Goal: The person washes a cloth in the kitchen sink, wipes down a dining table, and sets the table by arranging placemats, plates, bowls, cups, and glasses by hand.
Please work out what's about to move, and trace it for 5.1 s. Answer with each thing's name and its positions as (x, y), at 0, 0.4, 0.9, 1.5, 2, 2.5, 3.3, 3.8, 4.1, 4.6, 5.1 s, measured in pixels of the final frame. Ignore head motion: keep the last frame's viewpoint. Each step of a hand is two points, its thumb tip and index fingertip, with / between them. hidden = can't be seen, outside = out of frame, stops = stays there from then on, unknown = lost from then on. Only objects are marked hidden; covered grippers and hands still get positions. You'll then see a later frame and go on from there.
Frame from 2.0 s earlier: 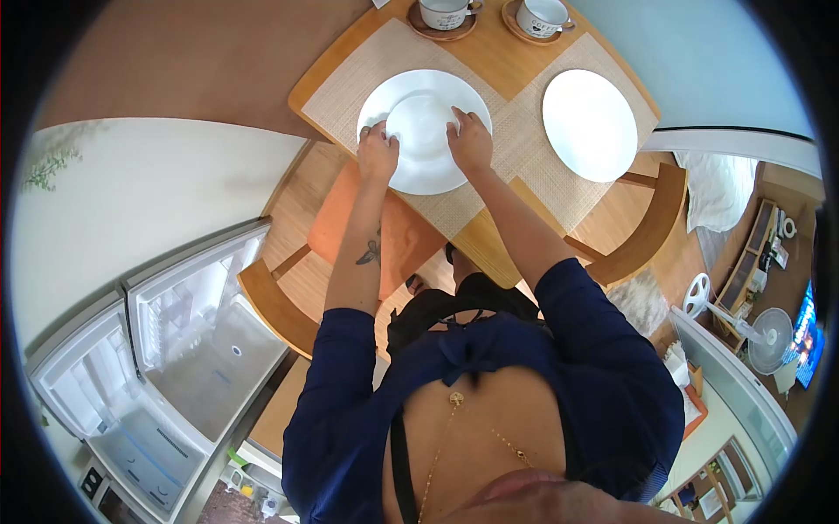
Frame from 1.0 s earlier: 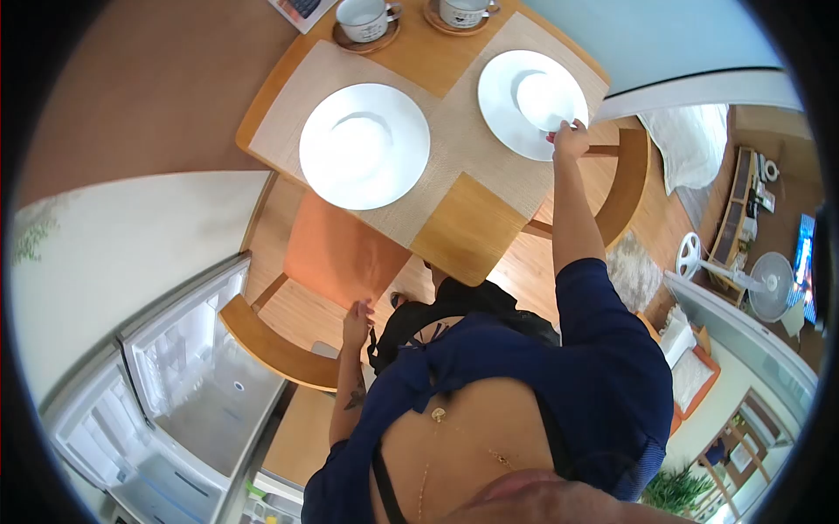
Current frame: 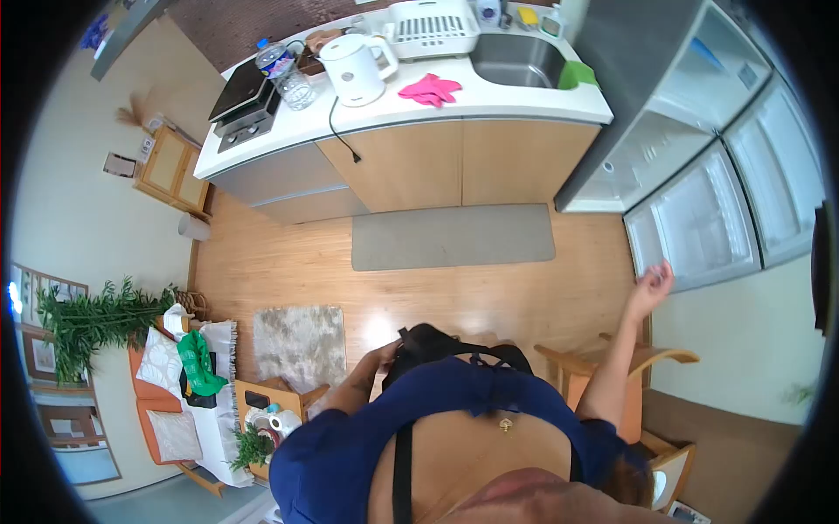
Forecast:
tall clear drinking glass: hidden (362, 38) (362, 38) (354, 37) outside outside outside (510, 50) (583, 152) (664, 415) outside
small squarish white dish: hidden hidden (365, 53) (365, 53) (365, 53) (367, 52) (350, 26) outside (490, 39) (691, 279) (671, 452)
left hand: (408, 340)/(414, 354) (337, 218)/(341, 221) (294, 44)/(299, 44) (334, 36)/(337, 30) (354, 44)/(353, 47) (357, 42)/(357, 43) (342, 26)/(339, 22) outside (467, 29)/(466, 27) (695, 257)/(695, 250) (684, 440)/(686, 435)
right hand: (651, 270)/(662, 262) (545, 83)/(549, 78) outside (353, 39)/(354, 28) outside outside outside (525, 60)/(510, 54) (601, 184)/(592, 160) (640, 438)/(657, 412) outside

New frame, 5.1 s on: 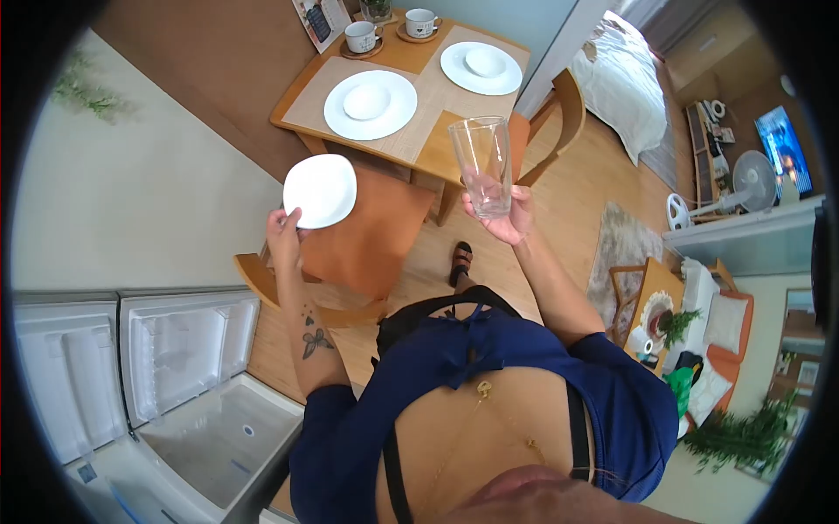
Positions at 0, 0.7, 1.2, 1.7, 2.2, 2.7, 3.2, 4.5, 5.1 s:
tall clear drinking glass: (484, 165) (465, 52) (466, 13) (450, 6) (448, 16) (448, 16) hidden hidden hidden
small squarish white dish: (320, 191) (353, 122) (331, 134) (354, 122) (388, 88) (443, 62) (444, 72) hidden hidden
left hand: (298, 210)/(291, 213) (338, 129)/(333, 135) (318, 144)/(314, 151) (343, 134)/(340, 138) (375, 92)/(370, 99) (431, 62)/(426, 67) (432, 72)/(427, 78) (504, 505)/(500, 504) outside
right hand: (518, 188)/(469, 168) (465, 70)/(462, 58) (456, 20)/(476, 15) (441, 19)/(457, 10) (473, 21)/(483, 18) (502, 63)/(504, 66) (509, 58)/(510, 57) outside outside

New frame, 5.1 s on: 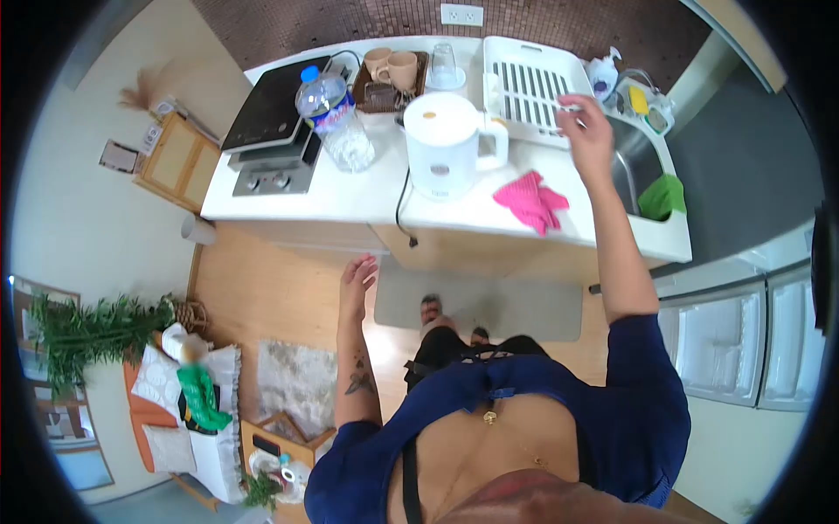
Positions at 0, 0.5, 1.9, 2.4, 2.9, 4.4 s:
tall clear drinking glass: (444, 64) (437, 43) (587, 90) (637, 145) (708, 230) outside
small squarish white dish: (446, 79) (446, 79) (451, 76) (501, 15) (638, 91) outside
left hand: (366, 261)/(368, 256) (415, 89)/(421, 89) (454, 86)/(453, 83) (498, 7)/(490, 6) (629, 67)/(628, 68) outside
right hand: (560, 113)/(561, 99) (439, 55)/(452, 34) (627, 116)/(608, 117) (666, 183)/(646, 168) (719, 259)/(708, 252) outside

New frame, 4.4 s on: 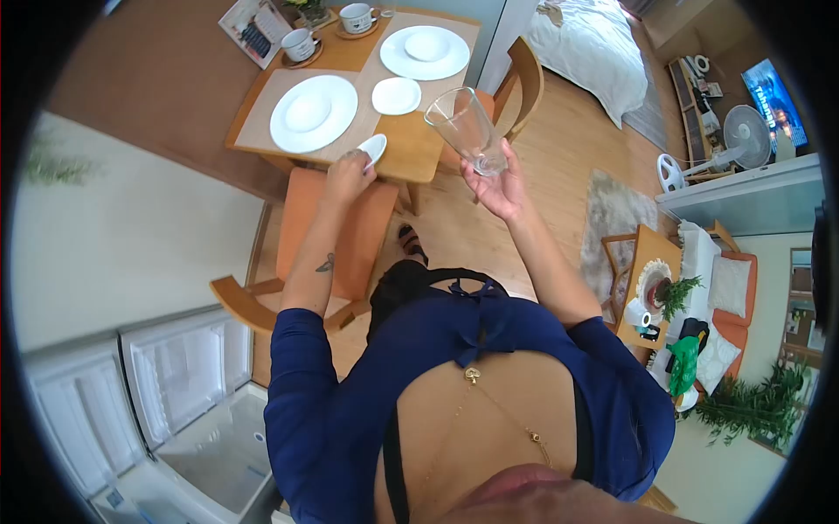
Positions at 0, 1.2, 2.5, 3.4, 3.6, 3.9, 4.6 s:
tall clear drinking glass: (467, 131) (292, 59) (265, 45) stops
left hand: (369, 166)/(366, 163) (320, 70)/(292, 64) (283, 49)/(264, 51) (283, 56)/(264, 57) (281, 61)/(266, 65) (301, 57)/(296, 60) (300, 54)/(293, 58)
right hand: (505, 141)/(474, 148) (318, 57)/(306, 73) (319, 49)/(327, 45) (361, 31)/(371, 31) stops

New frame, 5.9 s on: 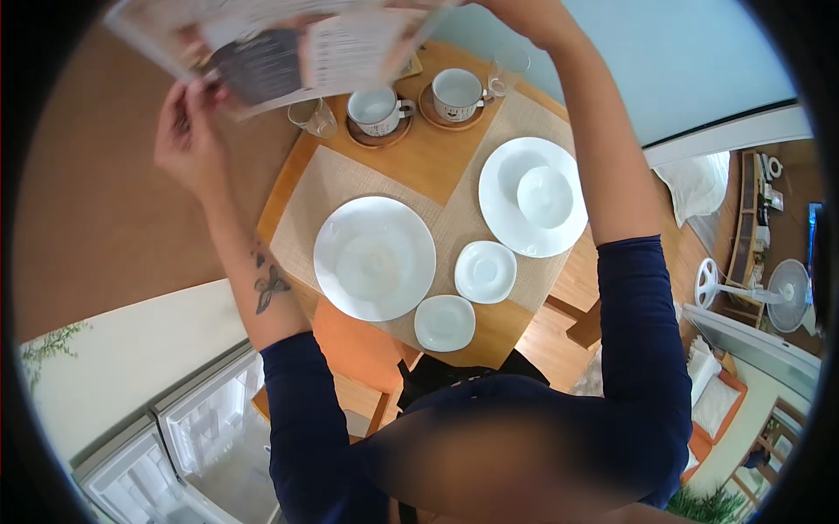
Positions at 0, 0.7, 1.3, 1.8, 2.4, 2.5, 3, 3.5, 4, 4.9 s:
printed menu card: (282, 46) (522, 2) (491, 22) (490, 19) (484, 28) stops
left hand: (196, 86)/(194, 75) (384, 84)/(375, 64) (369, 235)/(369, 224) (375, 250)/(375, 237) (379, 285)/(379, 270) (381, 292)/(381, 277) (342, 193)/(328, 183) (383, 192)/(382, 180) (460, 192)/(454, 185) (449, 192)/(447, 190)
right hand: outside (561, 4)/(559, 2) (519, 27)/(518, 32) (518, 34)/(522, 42) (531, 48)/(529, 46) (538, 69)/(535, 60) (517, 102)/(526, 86) (578, 133)/(587, 129) (600, 153)/(606, 152) (599, 158)/(602, 156)

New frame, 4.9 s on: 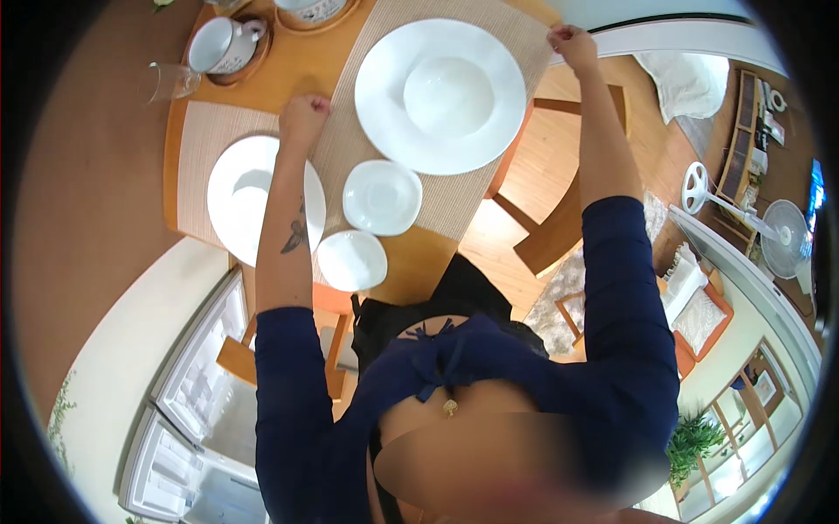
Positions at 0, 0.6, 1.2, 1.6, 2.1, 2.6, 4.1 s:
white printed cup with dark wooden saucer: (225, 48) (225, 48) (225, 48) (225, 48) (220, 50) (213, 53) (216, 367)
white printed cup with light wooden saucer: (315, 9) (315, 9) (315, 9) (315, 9) outside outside (275, 373)
left hand: (326, 108)/(325, 105) (325, 111)/(321, 110) (236, 97)/(223, 103) (183, 88)/(154, 101) (220, 86)/(219, 86) (222, 83)/(216, 85) (429, 390)/(437, 387)
right hand: (547, 34)/(553, 32) (548, 38)/(553, 37) outside outside outside outside (371, 370)/(368, 361)

